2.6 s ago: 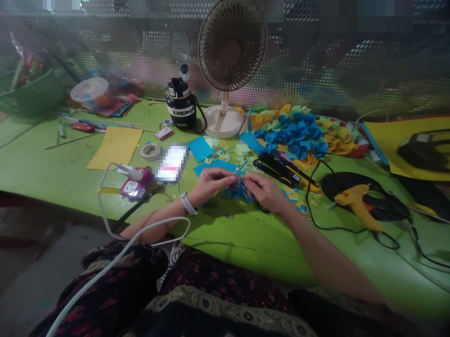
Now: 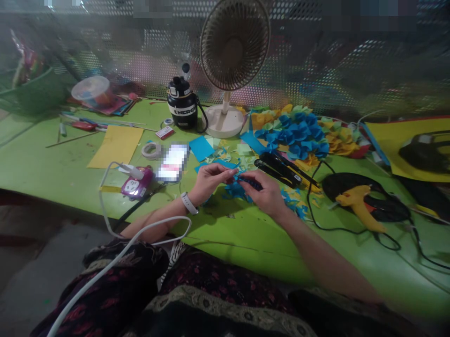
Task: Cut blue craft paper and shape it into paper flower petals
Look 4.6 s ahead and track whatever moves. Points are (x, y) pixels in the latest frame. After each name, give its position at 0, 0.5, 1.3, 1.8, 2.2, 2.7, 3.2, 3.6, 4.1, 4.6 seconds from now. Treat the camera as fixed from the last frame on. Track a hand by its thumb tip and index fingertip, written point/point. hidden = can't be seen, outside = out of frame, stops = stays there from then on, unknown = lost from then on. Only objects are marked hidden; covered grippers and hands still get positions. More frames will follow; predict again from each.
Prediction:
left hand: (237, 171)/(230, 175) (235, 172)/(234, 173) (236, 171)/(234, 173) (237, 173)/(233, 174) (236, 174)/(232, 174) (236, 172)/(231, 173) (237, 171)/(232, 172) (237, 173)/(234, 173) (237, 173)/(234, 172) (228, 161)/(225, 161)
right hand: (239, 183)/(238, 178) (240, 183)/(240, 183) (241, 180)/(240, 183) (243, 178)/(242, 181) (241, 182)/(237, 178) (240, 183)/(238, 177) (245, 178)/(240, 179) (242, 179)/(241, 180) (244, 177)/(242, 179) (245, 173)/(245, 182)

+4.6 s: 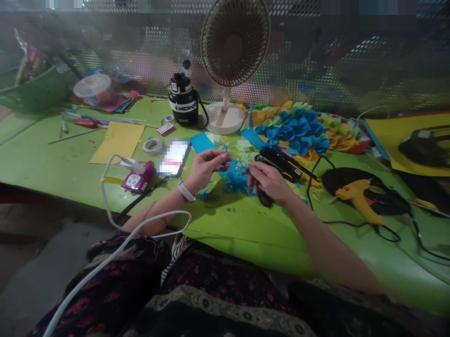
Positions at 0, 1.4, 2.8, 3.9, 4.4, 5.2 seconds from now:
yellow hot glue gun: (358, 196) (358, 196) (358, 196) (358, 196) (361, 197) (413, 187)
blue paper flower petal piece: hidden (228, 175) (228, 166) (224, 147) (224, 144) (233, 154)
left hand: (229, 154)/(226, 155) (236, 176)/(236, 174) (228, 169)/(225, 170) (222, 148)/(213, 146) (224, 150)/(214, 145) (233, 162)/(222, 154)
right hand: (246, 166)/(246, 176) (241, 177)/(239, 174) (246, 172)/(245, 174) (332, 153)/(330, 150) (365, 191)/(367, 188) (382, 187)/(390, 190)

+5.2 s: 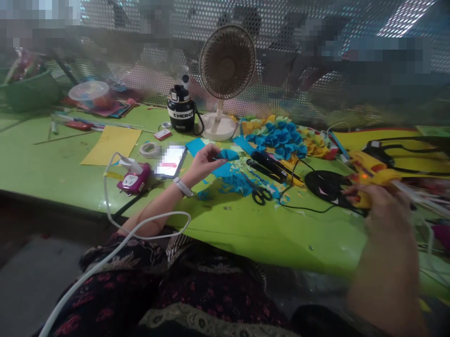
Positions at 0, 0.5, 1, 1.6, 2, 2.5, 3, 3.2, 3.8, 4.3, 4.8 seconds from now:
yellow hot glue gun: (371, 176) (256, 168) (258, 169) (259, 170) (259, 171) (258, 171) (258, 171) (258, 171) (260, 171) (327, 181) (322, 193)
left hand: (229, 162)/(218, 156) (228, 164)/(220, 156) (230, 167)/(224, 161) (230, 168)/(225, 162) (230, 168)/(224, 161) (230, 168)/(224, 161) (231, 169)/(224, 162) (230, 169)/(224, 162) (231, 167)/(223, 161) (224, 158)/(217, 155) (219, 154)/(212, 152)
right hand: (351, 183)/(356, 185) (246, 181)/(254, 183) (246, 182)/(252, 186) (246, 183)/(257, 187) (246, 184)/(256, 188) (246, 183)/(257, 189) (246, 184)/(257, 189) (245, 184)/(256, 188) (248, 183)/(260, 188) (309, 185)/(322, 184) (317, 193)/(319, 187)

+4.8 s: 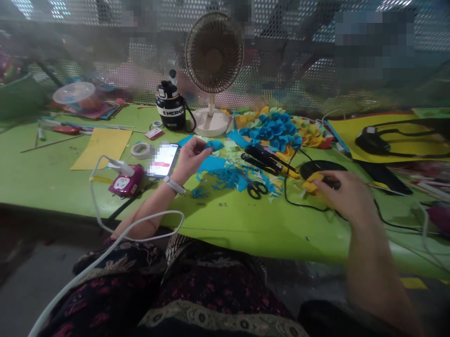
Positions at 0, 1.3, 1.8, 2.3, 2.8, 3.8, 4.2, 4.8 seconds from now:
thin rolled blue paper strip: hidden (231, 166) (231, 160) (231, 163) (231, 161) (234, 157) hidden hidden
blue paper flower petal piece: (214, 146) (216, 154) (225, 156) (224, 163) (227, 160) (228, 154) (229, 157) (229, 157)
left hand: (211, 150)/(204, 148) (212, 152)/(207, 146) (222, 162)/(223, 159) (228, 169)/(230, 167) (227, 165)/(227, 165) (226, 165)/(227, 162) (226, 169)/(228, 167) (226, 169)/(229, 167)
right hand: (312, 183)/(315, 178) (233, 168)/(233, 170) (229, 159)/(234, 163) (228, 161)/(233, 165) (233, 160)/(231, 161) (238, 157)/(236, 158) stops

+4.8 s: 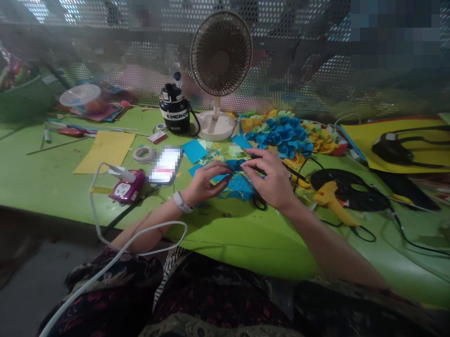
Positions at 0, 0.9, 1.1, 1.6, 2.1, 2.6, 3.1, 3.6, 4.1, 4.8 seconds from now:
left hand: (230, 178)/(233, 176) (230, 180)/(234, 177) (230, 180)/(234, 177) (230, 180)/(235, 178) (231, 181)/(235, 178) (231, 180)/(235, 178) (230, 180)/(236, 177) (229, 179)/(234, 175) (228, 175)/(229, 164) (230, 175)/(233, 167)

